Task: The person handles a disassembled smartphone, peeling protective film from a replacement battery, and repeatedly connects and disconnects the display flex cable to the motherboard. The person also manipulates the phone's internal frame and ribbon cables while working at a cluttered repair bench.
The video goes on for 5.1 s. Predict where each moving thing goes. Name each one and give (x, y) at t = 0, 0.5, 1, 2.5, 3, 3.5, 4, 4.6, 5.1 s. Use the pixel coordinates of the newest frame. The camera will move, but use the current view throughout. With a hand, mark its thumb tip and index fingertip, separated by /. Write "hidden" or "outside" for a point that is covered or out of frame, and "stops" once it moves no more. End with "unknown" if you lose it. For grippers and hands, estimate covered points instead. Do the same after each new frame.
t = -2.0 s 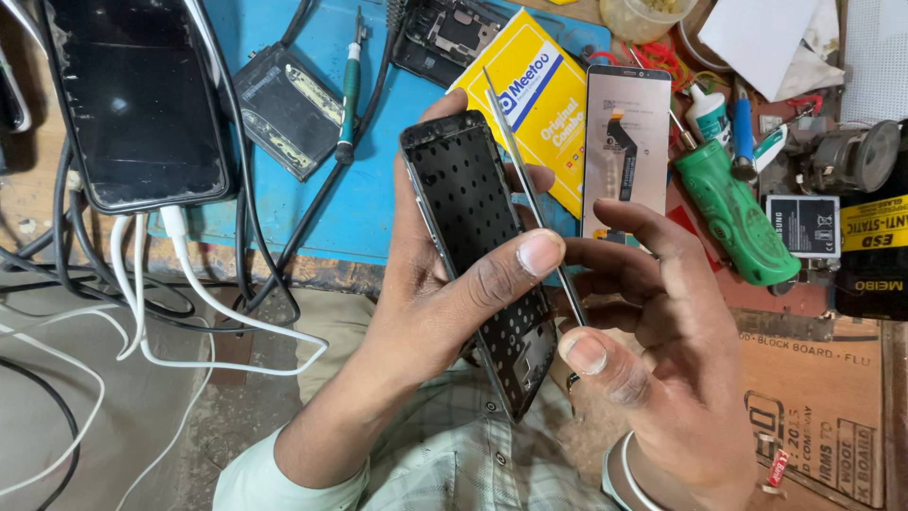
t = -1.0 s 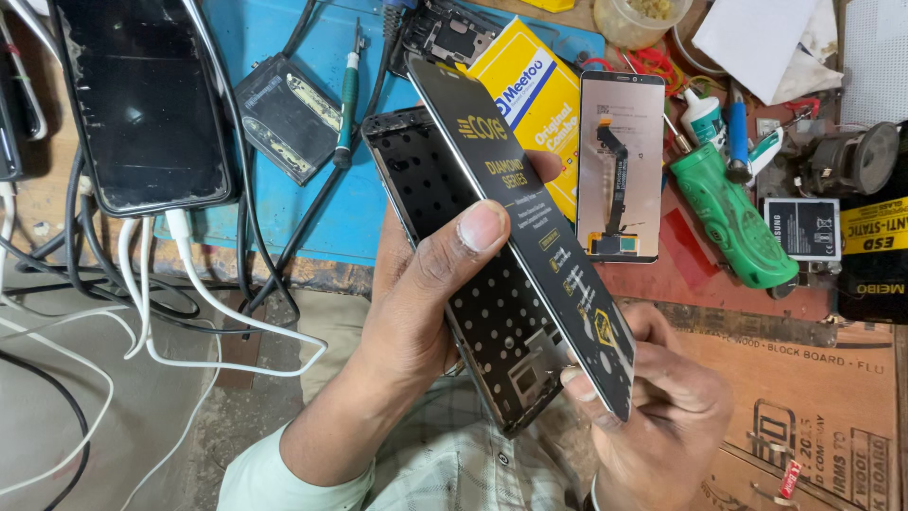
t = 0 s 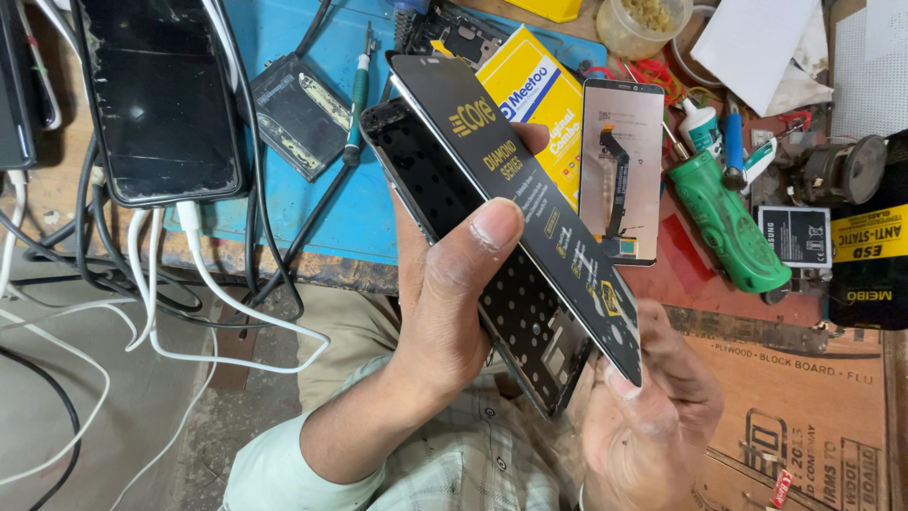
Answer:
disassembled smartphone chassis: (472, 258) (466, 255) (475, 257) (454, 265) (511, 243) (508, 224) (518, 227) (507, 220) (513, 226)
replacement display with Core Diamond Series film: (519, 213) (520, 208) (534, 211) (492, 219) (541, 190) (636, 157) (673, 141) (669, 152) (667, 179)
left hand: (500, 204)/(486, 132) (517, 228)/(461, 137) (542, 253)/(437, 122) (465, 241)/(468, 130) (540, 228)/(462, 82) (485, 197)/(446, 57) (524, 220)/(455, 43) (491, 274)/(455, 67) (499, 242)/(462, 80)
right hand: (620, 378)/(612, 333) (606, 355)/(625, 321) (608, 343)/(606, 323) (612, 388)/(616, 310) (587, 332)/(617, 207) (614, 318)/(674, 174) (630, 326)/(710, 184) (633, 334)/(708, 180) (651, 325)/(717, 173)

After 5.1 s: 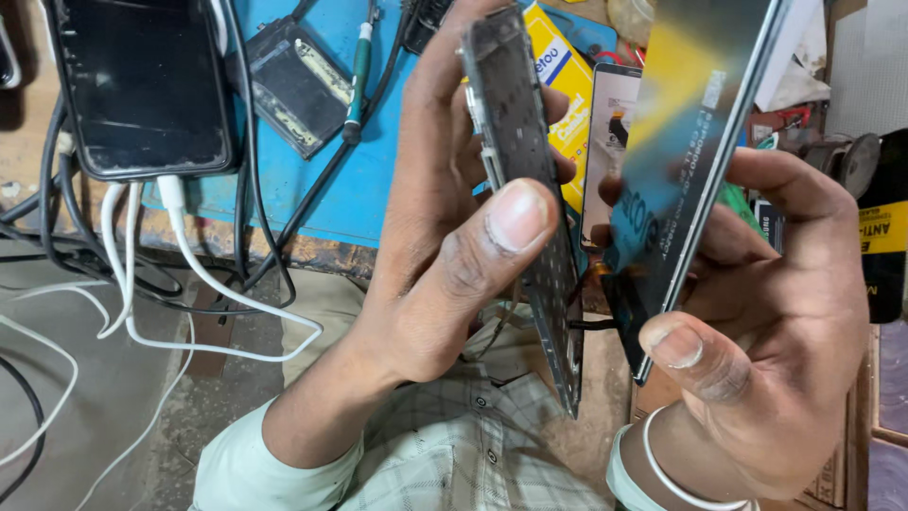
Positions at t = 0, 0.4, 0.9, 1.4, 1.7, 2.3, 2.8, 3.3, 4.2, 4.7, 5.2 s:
disassembled smartphone chassis: (528, 213) (556, 205) (566, 198) (551, 212) (606, 179) (608, 152) (586, 87) (580, 87) (597, 92) (591, 98) (579, 107)
replacement display with Core Diamond Series film: (688, 170) (721, 183) (660, 181) (573, 191) (652, 193) (659, 165) (591, 52) (581, 51) (603, 59) (592, 68) (577, 83)
left hand: (517, 228)/(475, 53) (549, 231)/(486, 36) (567, 227)/(504, 46) (581, 228)/(504, 25) (661, 202)/(544, 9) (672, 142)/outside outside/(435, 4) (413, 10)/(448, 9) (438, 24)/(421, 42) (431, 60)/(416, 25) (436, 75)/(409, 28)
right hand: (672, 324)/(735, 167) (707, 320)/(749, 189) (637, 354)/(722, 187) (578, 379)/(622, 230) (644, 328)/(627, 213) (792, 331)/(683, 208) (668, 211)/(740, 206) (674, 174)/(705, 150) (709, 157)/(734, 157) (716, 166)/(744, 175) (704, 178)/(735, 180)

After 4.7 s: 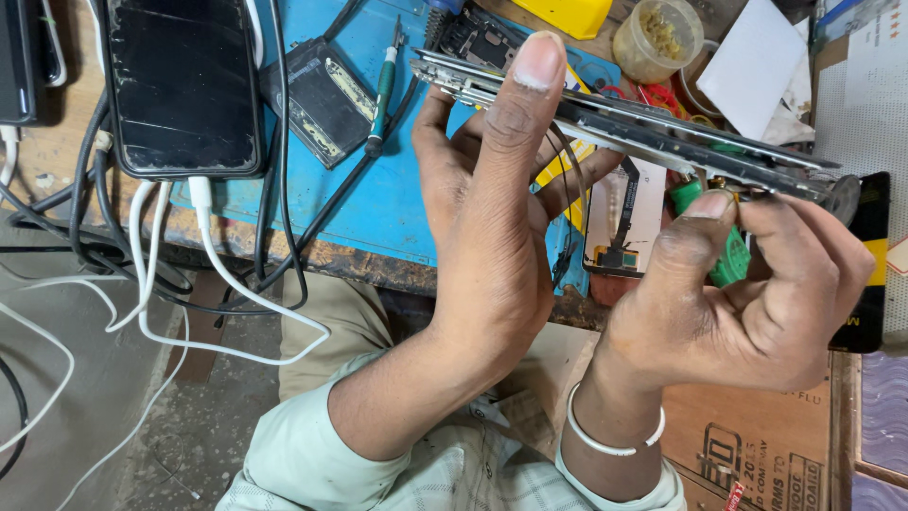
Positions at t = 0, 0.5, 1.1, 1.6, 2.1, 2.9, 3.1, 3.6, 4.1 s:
disassembled smartphone chassis: (621, 133) (611, 140) (605, 141) (557, 215) (542, 260) (529, 254) stops
replacement display with Core Diamond Series film: (627, 109) (616, 120) (603, 120) (575, 204) (557, 253) (663, 238) (663, 239) (719, 230) (705, 236)
left hand: (520, 93)/(464, 63) (521, 106)/(462, 65) (521, 103)/(462, 49) (579, 149)/(507, 44) (572, 255)/(523, 93) (558, 286)/(522, 88) (555, 282)/(522, 87) (551, 285)/(522, 84) (557, 279)/(524, 86)
right hand: (720, 196)/(743, 204) (709, 206)/(736, 208) (702, 222)/(722, 218) (796, 268)/(715, 203) (580, 325)/(587, 229) (694, 311)/(667, 219) (691, 322)/(675, 221) (726, 324)/(697, 234) (702, 330)/(684, 238)

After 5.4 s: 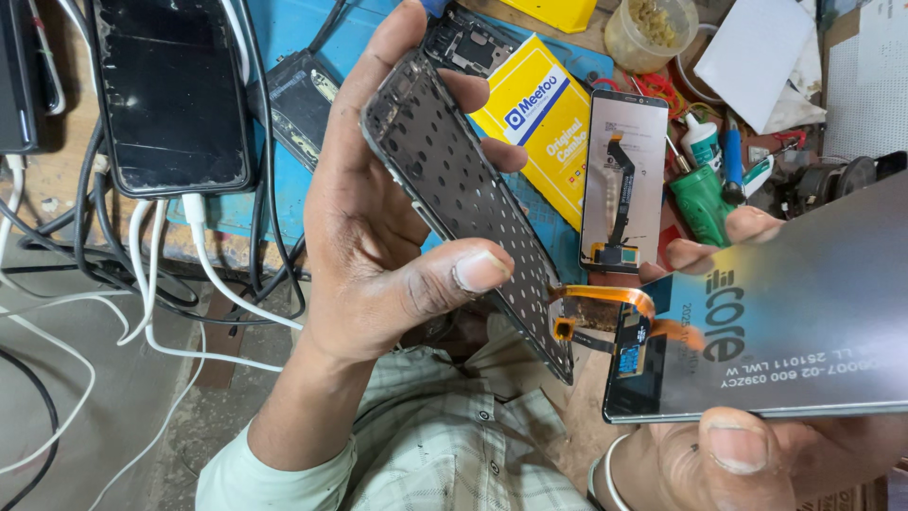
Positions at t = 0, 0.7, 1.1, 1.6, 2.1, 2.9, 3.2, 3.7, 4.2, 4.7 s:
disassembled smartphone chassis: (471, 220) (508, 233) (485, 222) (487, 217) (500, 218) (504, 223) (506, 223) (502, 219) (536, 208) (659, 183)
replacement display with Core Diamond Series film: (794, 319) (649, 206) (610, 222) (597, 201) (564, 205) (623, 175) (628, 174) (633, 170) (596, 195) (725, 180)
left hand: (510, 265)/(405, 30) (537, 312)/(468, 52) (520, 285)/(436, 37) (521, 280)/(429, 25) (531, 249)/(449, 32) (525, 240)/(464, 42) (529, 238)/(470, 31) (509, 242)/(457, 34) (572, 223)/(490, 11) (554, 163)/(477, 10)
right hand: (715, 365)/(794, 234) (618, 339)/(700, 192) (597, 323)/(678, 169) (600, 295)/(693, 144) (577, 298)/(682, 124) (624, 275)/(712, 123) (626, 282)/(718, 126) (622, 280)/(720, 130) (610, 287)/(684, 140) (683, 261)/(655, 150)

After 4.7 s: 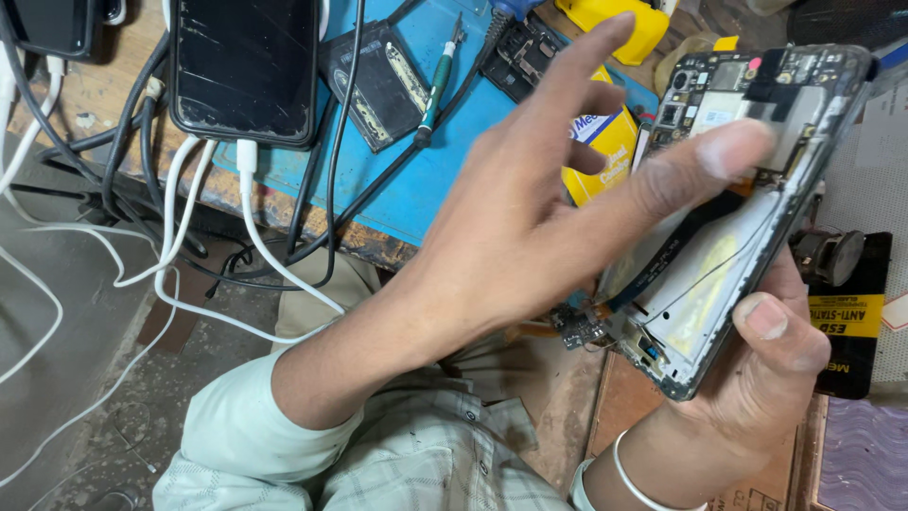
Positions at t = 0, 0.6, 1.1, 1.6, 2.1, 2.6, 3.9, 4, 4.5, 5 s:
disassembled smartphone chassis: (724, 227) (609, 241) (574, 252) (543, 246) (515, 226) (529, 227) (529, 253) (521, 253) (549, 239) (552, 238)
replacement display with Core Diamond Series film: (787, 234) (630, 247) (598, 245) (571, 224) (541, 196) (556, 196) (570, 220) (563, 220) (582, 213) (579, 218)
left hand: (670, 191)/(600, 42) (634, 283)/(542, 82) (606, 247)/(553, 107) (578, 200)/(519, 66) (511, 105)/(489, 58) (525, 112)/(491, 65) (583, 239)/outside (588, 247)/outside (577, 266)/outside (490, 128)/(485, 62)
right hand: (746, 299)/(715, 197) (629, 317)/(716, 191) (641, 304)/(676, 185) (623, 289)/(692, 162) (675, 372)/(692, 330) (669, 360)/(702, 304) (608, 413)/(686, 271) (618, 401)/(669, 274) (618, 393)/(635, 284) (654, 301)/(712, 268)

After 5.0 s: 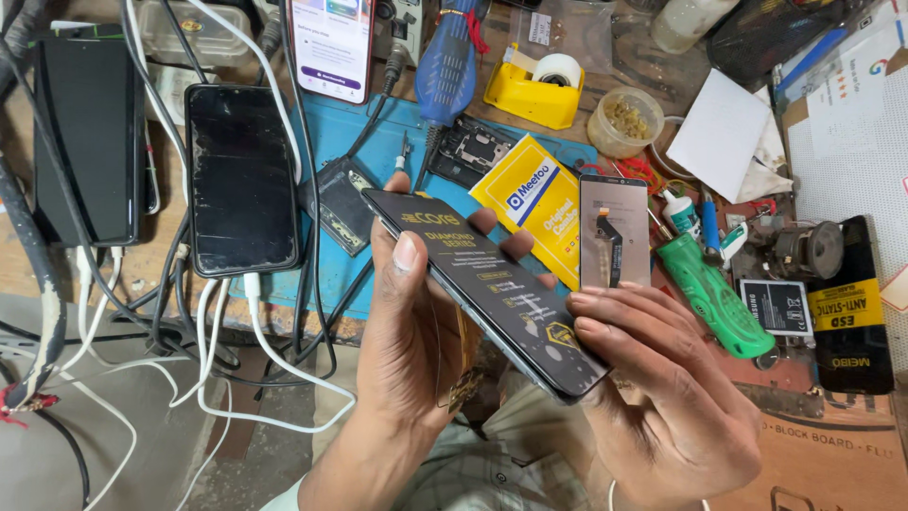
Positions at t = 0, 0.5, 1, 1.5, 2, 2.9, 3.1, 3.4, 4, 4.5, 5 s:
disassembled smartphone chassis: (475, 312) (569, 273) (560, 410) (536, 409) (540, 408) (539, 414) stops
left hand: (398, 243)/(407, 182) (393, 317)/(445, 289) (493, 367)/(580, 361) (487, 383)/(566, 360) (492, 371)/(569, 348) (486, 376)/(575, 369) (486, 375)/(569, 361) (479, 373)/(561, 354) (479, 377)/(572, 360) (474, 373)/(570, 359) (465, 377)/(572, 367)
right hand: (575, 348)/(606, 312) (654, 304)/(691, 264) (616, 367)/(637, 292) (578, 360)/(592, 334) (598, 332)/(603, 304) (591, 354)/(610, 319) (595, 355)/(619, 323) (578, 376)/(600, 332) (593, 375)/(611, 349) (631, 360)/(650, 337) (621, 366)/(655, 334)

